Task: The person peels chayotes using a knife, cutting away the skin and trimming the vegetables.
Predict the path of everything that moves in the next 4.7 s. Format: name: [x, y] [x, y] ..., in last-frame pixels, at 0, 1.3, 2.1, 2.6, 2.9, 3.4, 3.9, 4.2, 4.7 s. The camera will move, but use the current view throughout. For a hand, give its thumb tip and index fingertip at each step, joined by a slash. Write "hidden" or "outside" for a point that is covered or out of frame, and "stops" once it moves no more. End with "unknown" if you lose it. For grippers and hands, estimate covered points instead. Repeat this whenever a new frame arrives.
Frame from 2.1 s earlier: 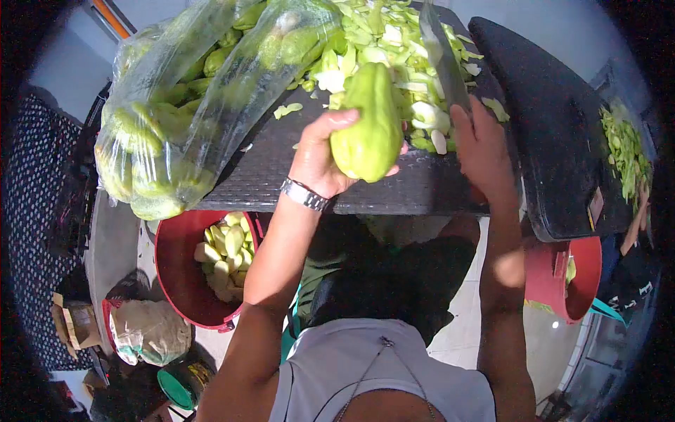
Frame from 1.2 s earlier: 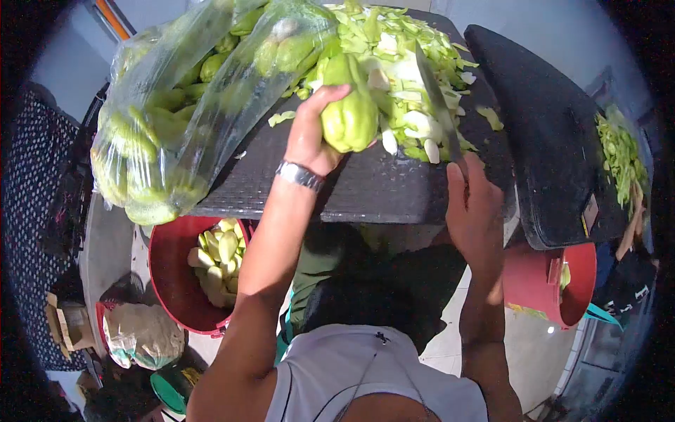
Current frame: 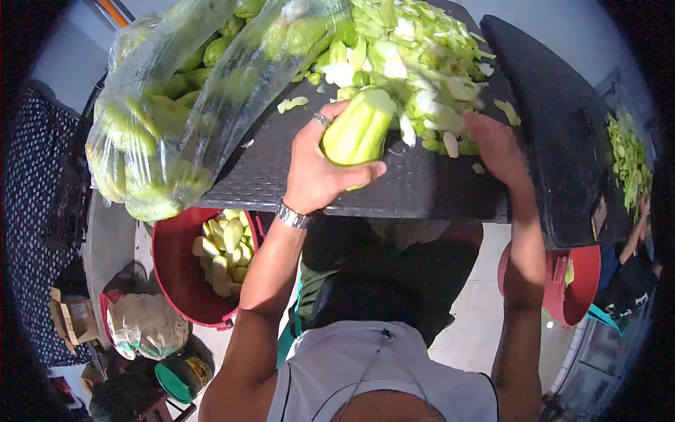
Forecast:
pale green chayote: [356, 132] [381, 114] [399, 151] [389, 154] [370, 133] [371, 138] [393, 154] [391, 148] [383, 133]
large knife with reddish handle: [441, 100] [399, 140] [396, 163] [408, 141] [423, 114] [399, 136] [390, 159] [399, 124] [454, 99]
left hand: [385, 167]/[363, 114] [363, 138]/[377, 109] [425, 184]/[394, 109] [409, 190]/[390, 106] [390, 167]/[373, 99] [387, 153]/[380, 124] [412, 177]/[390, 132] [414, 176]/[409, 136] [380, 111]/[403, 109]
right hand: [462, 118]/[473, 135] [425, 171]/[450, 160] [425, 187]/[454, 161] [429, 163]/[450, 145] [448, 132]/[459, 134] [421, 170]/[455, 147] [419, 178]/[443, 139] [425, 150]/[445, 134] [465, 88]/[455, 139]

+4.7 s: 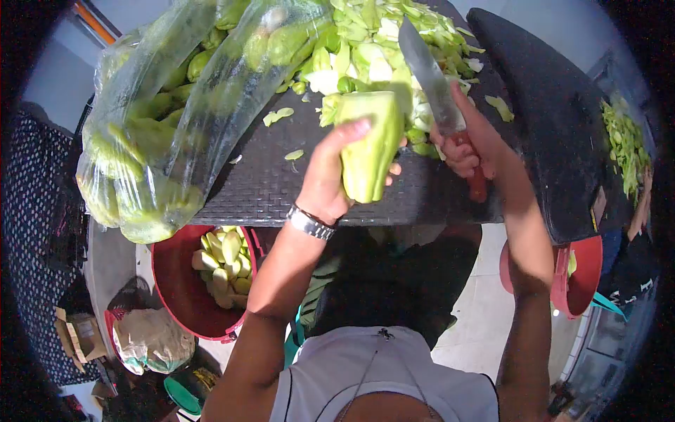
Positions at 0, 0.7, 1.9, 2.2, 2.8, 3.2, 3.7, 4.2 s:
pale green chayote: [368, 143] [349, 141] [373, 165] [366, 164] [350, 152] [346, 154] [361, 153] [361, 159]
large knife with reddish handle: [442, 100] [359, 184] [365, 213] [362, 171] [346, 115] [401, 85] [393, 122] [351, 181]
left hand: [363, 122]/[388, 116] [309, 106]/[354, 102] [360, 128]/[381, 132] [354, 138]/[345, 121] [328, 121]/[341, 113] [298, 113]/[339, 113] [333, 118]/[364, 116] [322, 142]/[356, 130]
right hand: [453, 88]/[445, 142] [377, 214]/[427, 179] [401, 227]/[398, 145] [380, 212]/[401, 132] [374, 144]/[383, 117] [422, 97]/[417, 99] [362, 197]/[375, 152] [380, 223]/[408, 134]

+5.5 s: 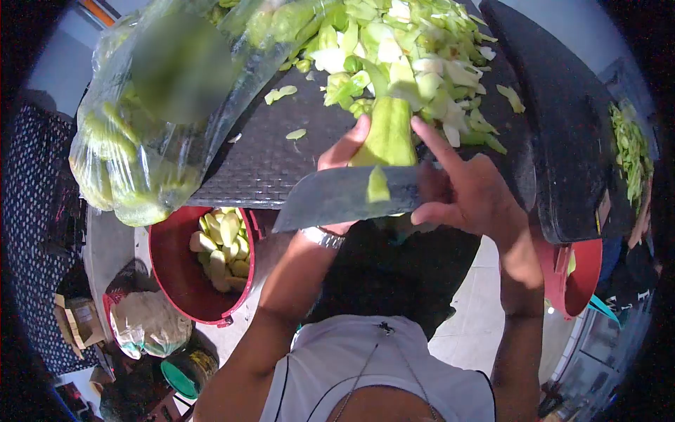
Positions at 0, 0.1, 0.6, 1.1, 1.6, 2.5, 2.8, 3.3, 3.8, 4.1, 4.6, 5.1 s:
pale green chayote: [384, 148] [385, 156] [372, 164] [364, 152] [370, 139] [366, 155] [370, 159] [366, 160] [362, 138] [356, 138] [373, 132] [372, 135]
large knife with reddish handle: [378, 191] [384, 176] [399, 133] [413, 95] [362, 189] [401, 101] [377, 130] [388, 117] [354, 197] [371, 172] [362, 194] [372, 185]
left hand: [346, 118]/[392, 118] [349, 122]/[392, 122] [338, 128]/[370, 118] [322, 111]/[374, 111] [345, 115]/[380, 110] [334, 132]/[376, 125] [328, 135]/[372, 130] [334, 133]/[373, 123] [320, 116]/[373, 114] [321, 122]/[360, 114] [341, 117]/[382, 108] [346, 118]/[379, 112]
right hand: [416, 211]/[423, 121] [415, 210]/[424, 121] [424, 165]/[443, 134] [448, 136]/[431, 112] [391, 222]/[425, 182] [423, 142]/[443, 127] [406, 163]/[428, 147] [415, 145]/[431, 137] [384, 229]/[418, 186] [400, 197]/[432, 170] [391, 221]/[425, 182] [402, 208]/[430, 177]

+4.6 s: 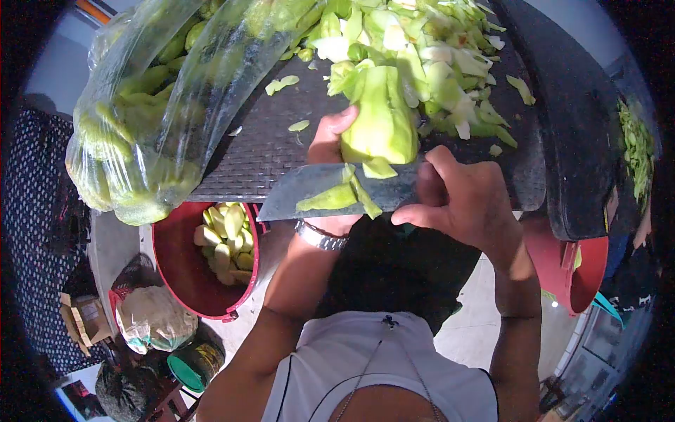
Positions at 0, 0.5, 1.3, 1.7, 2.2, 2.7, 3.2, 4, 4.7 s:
pale green chayote: [380, 124] [379, 127] [373, 146] [370, 145] [367, 126] [362, 135] [362, 139] [378, 139] [372, 124]
large knife with reddish handle: [369, 190] [380, 180] [410, 116] [451, 76] [352, 185] [384, 140] [414, 106] [376, 149] [354, 180]
left hand: [346, 108]/[389, 98] [351, 109]/[386, 102] [336, 123]/[382, 121] [329, 113]/[384, 109] [332, 103]/[388, 107] [326, 115]/[368, 105] [326, 105]/[372, 99] [319, 122]/[362, 108] [340, 101]/[381, 101]
right hand: [399, 218]/[436, 177] [411, 205]/[440, 172] [431, 150]/[457, 133] [463, 96]/[473, 103] [381, 220]/[418, 175] [413, 190]/[448, 170] [433, 146]/[464, 138] [410, 183]/[433, 152] [387, 212]/[418, 179]

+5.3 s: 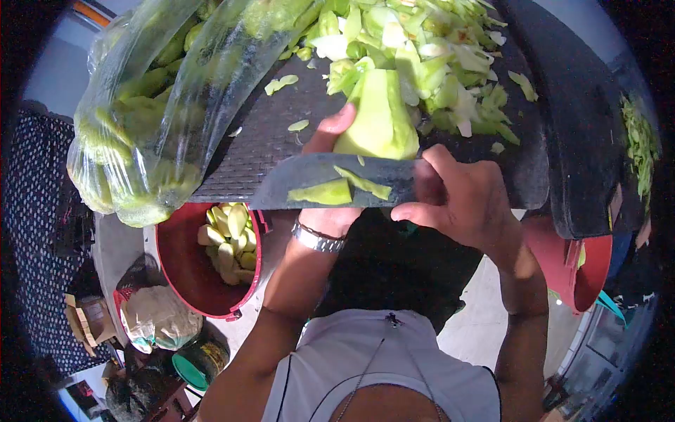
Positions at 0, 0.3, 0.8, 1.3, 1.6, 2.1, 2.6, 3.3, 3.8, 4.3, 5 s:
pale green chayote: [378, 127] [369, 143] [367, 147] [365, 132] [376, 125] [379, 131] [370, 140] [383, 122] [383, 122] [381, 120] [368, 143]
large knife with reddish handle: [364, 183] [417, 98] [404, 113] [428, 90] [362, 176] [374, 168] [447, 76] [369, 180] [373, 170] [374, 172] [393, 114]
left hand: [340, 105]/[381, 99] [332, 113]/[376, 109] [333, 125]/[376, 122] [323, 104]/[364, 98] [339, 121]/[380, 110] [326, 133]/[362, 128] [327, 119]/[376, 110] [352, 107]/[393, 104] [340, 120]/[371, 104] [336, 131]/[368, 107] [318, 130]/[378, 116]
right hand: [401, 213]/[431, 178] [437, 146]/[465, 137] [432, 154]/[461, 135] [445, 115]/[447, 141] [396, 209]/[429, 166] [412, 198]/[436, 158] [464, 117]/[468, 125] [402, 204]/[432, 161] [407, 193]/[433, 153] [415, 189]/[429, 142] [427, 151]/[442, 122]

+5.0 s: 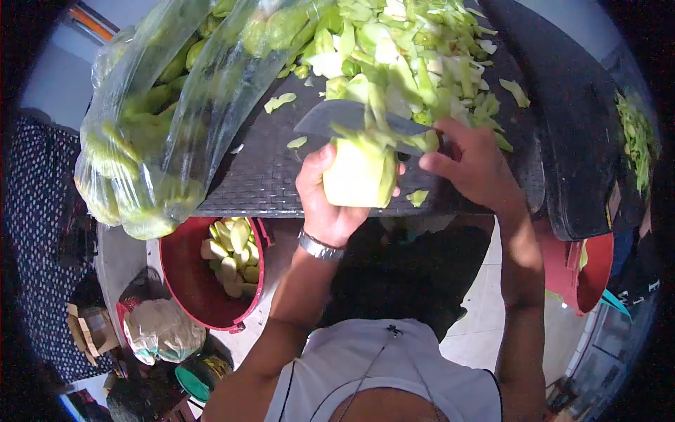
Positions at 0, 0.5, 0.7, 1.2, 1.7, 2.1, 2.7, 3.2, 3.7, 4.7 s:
pale green chayote: [362, 158] [361, 143] [372, 139] [375, 141] [364, 137] [351, 140] [367, 141] [375, 144] [376, 146] [369, 144]
large knife with reddish handle: [385, 129] [436, 97] [402, 114] [356, 196] [377, 180] [419, 115] [409, 102] [364, 174] [357, 172] [361, 189]
left hand: [314, 147]/[370, 131] [307, 117]/[366, 112] [324, 112]/[365, 106] [342, 119]/[380, 113] [332, 122]/[367, 109] [309, 124]/[348, 111] [336, 117]/[370, 109] [338, 138]/[361, 123] [317, 151]/[350, 115] [342, 131]/[375, 123]
right hand: [417, 164]/[433, 134] [452, 115]/[450, 142] [413, 167]/[422, 160] [384, 228]/[418, 188] [399, 211]/[428, 175] [433, 154]/[459, 144] [425, 146]/[440, 156] [396, 200]/[430, 166] [403, 198]/[430, 173] [395, 223]/[427, 185]

